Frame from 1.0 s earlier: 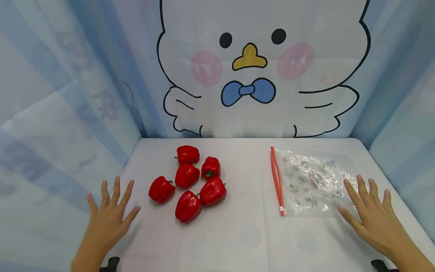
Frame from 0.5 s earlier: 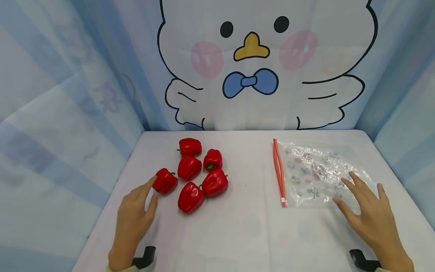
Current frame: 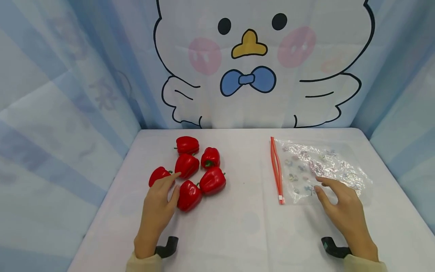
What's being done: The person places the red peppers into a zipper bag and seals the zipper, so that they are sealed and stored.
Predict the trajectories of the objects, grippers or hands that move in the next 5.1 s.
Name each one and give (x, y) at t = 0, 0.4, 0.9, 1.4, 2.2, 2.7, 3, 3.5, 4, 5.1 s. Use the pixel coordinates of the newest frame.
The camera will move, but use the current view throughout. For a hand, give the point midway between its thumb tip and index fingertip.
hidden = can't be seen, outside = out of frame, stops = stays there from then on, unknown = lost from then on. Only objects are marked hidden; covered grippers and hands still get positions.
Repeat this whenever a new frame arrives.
red bell pepper: (212, 181) (212, 181) (212, 181) (212, 181) (227, 181) (234, 182) (243, 180) (255, 174) (264, 168) (266, 168)
clear zipper bag with red zip: (321, 172) (321, 172) (321, 172) (321, 172) (320, 171) (321, 172) (321, 172) (321, 171) (319, 168) (314, 166)
left hand: (183, 180) (198, 175) (211, 175) (215, 180) (225, 180) (233, 181) (241, 178) (253, 171) (263, 166) (264, 166)
right hand: (316, 182) (295, 176) (281, 178) (281, 181) (282, 182) (285, 183) (288, 185) (291, 183) (293, 182) (292, 180)

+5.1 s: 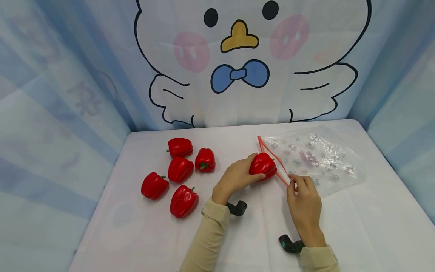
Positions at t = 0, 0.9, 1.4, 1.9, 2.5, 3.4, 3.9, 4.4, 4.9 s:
red bell pepper: (263, 167) (268, 167) (272, 165) (276, 163) (286, 162) (305, 170) stops
left hand: (261, 165) (265, 165) (269, 164) (274, 160) (283, 162) (301, 166) stops
right hand: (292, 178) (291, 178) (289, 178) (288, 179) (288, 179) (292, 180) (303, 190) (318, 203) (306, 198)

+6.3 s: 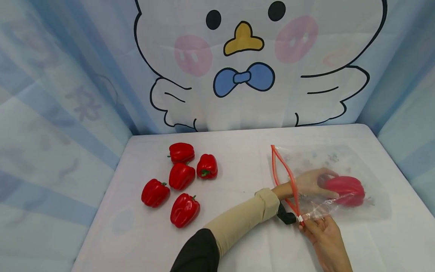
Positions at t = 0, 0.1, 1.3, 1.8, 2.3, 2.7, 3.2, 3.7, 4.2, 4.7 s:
left hand: (337, 185) (337, 186) (287, 174) (267, 166) (251, 170) (235, 173) (213, 182) (198, 190) (193, 197) (194, 201)
right hand: (306, 211) (306, 211) (300, 211) (299, 212) (299, 209) stops

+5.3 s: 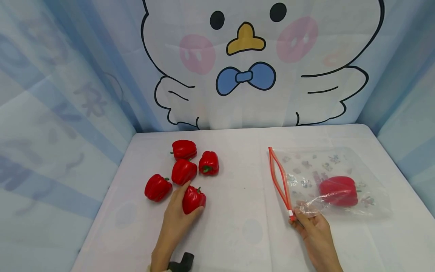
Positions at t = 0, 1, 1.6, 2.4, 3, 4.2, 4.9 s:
red bell pepper: (192, 201) (232, 185) (256, 181) (276, 174) (275, 177) (290, 175) (308, 174)
left hand: (198, 194) (236, 177) (261, 173) (277, 171) (272, 175) (286, 172) (303, 169)

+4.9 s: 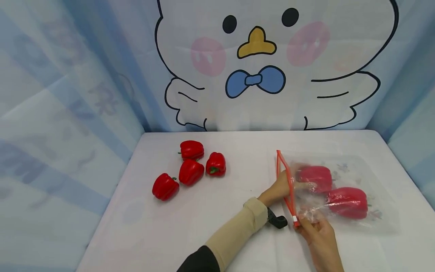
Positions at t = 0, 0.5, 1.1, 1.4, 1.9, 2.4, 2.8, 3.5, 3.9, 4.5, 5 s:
red bell pepper: (315, 179) (328, 179) (336, 180) (339, 177) (339, 170) (342, 173) (349, 180) (358, 187) stops
left hand: (311, 174) (326, 174) (335, 175) (338, 171) (338, 165) (337, 168) (342, 176) (348, 183) (347, 182) (315, 182) (297, 182)

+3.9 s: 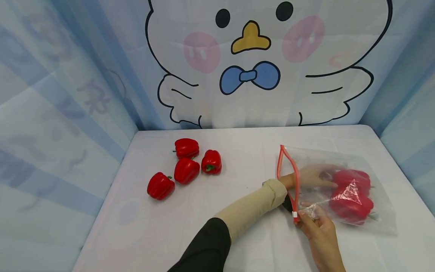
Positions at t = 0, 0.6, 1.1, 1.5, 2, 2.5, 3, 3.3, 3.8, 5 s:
left hand: (341, 177) (310, 177) (292, 178) (281, 173) (256, 160) (233, 152) (221, 156) (221, 158) stops

